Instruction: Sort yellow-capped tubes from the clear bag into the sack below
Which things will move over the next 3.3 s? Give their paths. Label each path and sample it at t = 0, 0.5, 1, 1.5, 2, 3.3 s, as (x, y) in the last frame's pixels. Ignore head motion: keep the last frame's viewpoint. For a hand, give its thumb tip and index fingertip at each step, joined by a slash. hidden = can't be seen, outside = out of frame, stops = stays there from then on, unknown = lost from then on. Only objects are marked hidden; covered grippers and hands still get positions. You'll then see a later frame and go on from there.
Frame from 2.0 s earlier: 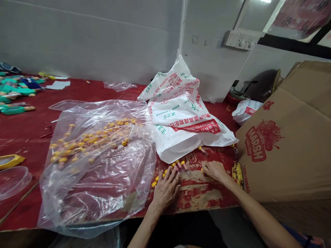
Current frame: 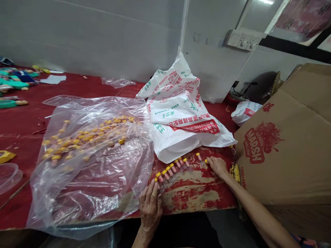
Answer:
bunch of yellow-capped tubes: (160, 178) (151, 189) (157, 182) (152, 186) (152, 192) outside
yellow-capped tube: (207, 163) (192, 160) stops
yellow-capped tube: (200, 158) (200, 158) (191, 165) (206, 158) stops
left hand: (157, 194)/(157, 184) (147, 199)/(145, 188) (154, 190)/(149, 180) (153, 194)/(149, 182) (153, 198)/(152, 187) outside
right hand: (208, 159)/(209, 163) (204, 155)/(202, 151) (186, 177)/(182, 172) (161, 183)/(159, 180) (159, 195)/(153, 192) outside

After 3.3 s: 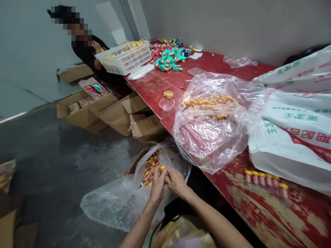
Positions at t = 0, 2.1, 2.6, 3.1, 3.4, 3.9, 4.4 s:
pair of yellow-capped tubes: (252, 178) (252, 178) (266, 177) (251, 176) (247, 179) (169, 168) hidden
yellow-capped tube: (276, 183) (276, 183) (289, 188) (319, 199) stops
right hand: (168, 177)/(165, 174) (216, 191)/(209, 183) (274, 185)/(270, 177) (256, 188)/(253, 180) (252, 189)/(249, 178) (171, 178)/(173, 179) (278, 197)/(274, 184)

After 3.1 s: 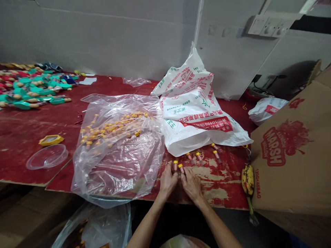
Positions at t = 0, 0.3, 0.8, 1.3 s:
pair of yellow-capped tubes: (178, 167) (174, 174) outside hidden
right hand: (183, 175)/(181, 170) (177, 180)/(175, 172) outside (190, 172)/(186, 164)

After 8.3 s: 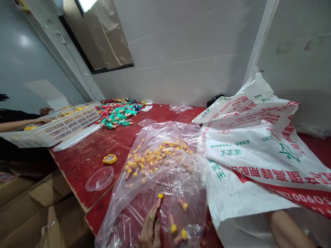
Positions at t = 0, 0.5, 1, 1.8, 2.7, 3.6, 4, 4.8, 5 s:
yellow-capped pink applicator: (159, 200) (159, 200) (159, 200) (165, 228) outside outside outside stops
yellow-capped pink applicator: (172, 224) (172, 224) (172, 224) (172, 224) (172, 224) (179, 218) (175, 231) outside outside
left hand: (155, 221)/(157, 205) (157, 222)/(160, 208) (159, 220)/(164, 211) (169, 226)/(168, 220) outside (172, 230)/(183, 219) (167, 231)/(172, 220) outside outside

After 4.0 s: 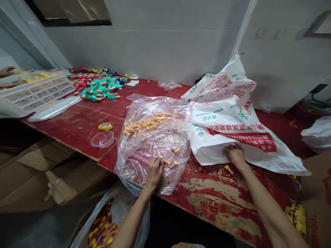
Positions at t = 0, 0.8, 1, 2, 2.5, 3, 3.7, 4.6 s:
yellow-capped pink applicator: (168, 163) (171, 171) (185, 180) (215, 173) (219, 170) stops
yellow-capped pink applicator: (174, 165) (174, 165) (174, 165) (175, 167) (172, 159) (178, 167) (191, 184) (202, 179)
clear plastic tube: hidden (195, 187) (192, 187) hidden hidden hidden (224, 175) (224, 175)
clear plastic tube: hidden hidden hidden hidden hidden (213, 173) (208, 186) (205, 184)
left hand: (162, 163)/(165, 158) (172, 172)/(169, 168) (186, 180)/(184, 177) (171, 167)/(171, 169) (171, 167)/(176, 164) (169, 158)/(171, 158) (190, 185)/(187, 179) (181, 175)/(185, 169)
right hand: (228, 151)/(226, 150) (194, 190)/(190, 182) (192, 190)/(188, 183) (220, 175)/(218, 168) (212, 147)/(213, 148) (211, 174)/(209, 168) (210, 188)/(212, 179) (204, 186)/(201, 177)

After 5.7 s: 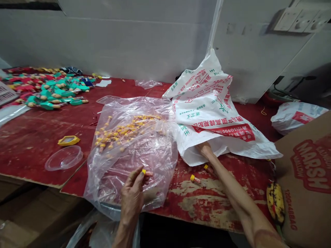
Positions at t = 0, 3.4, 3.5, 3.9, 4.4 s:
yellow-capped pink applicator: (146, 173) hidden hidden (208, 171) (208, 171)
yellow-capped pink applicator: hidden (144, 157) (143, 163) (185, 182) (196, 192)
clear plastic tube: hidden hidden (200, 148) (209, 179) (204, 196)
left hand: (145, 172)/(143, 167) (141, 158)/(139, 158) (143, 164)/(141, 164) (183, 183)/(180, 178) (194, 194)/(196, 187)

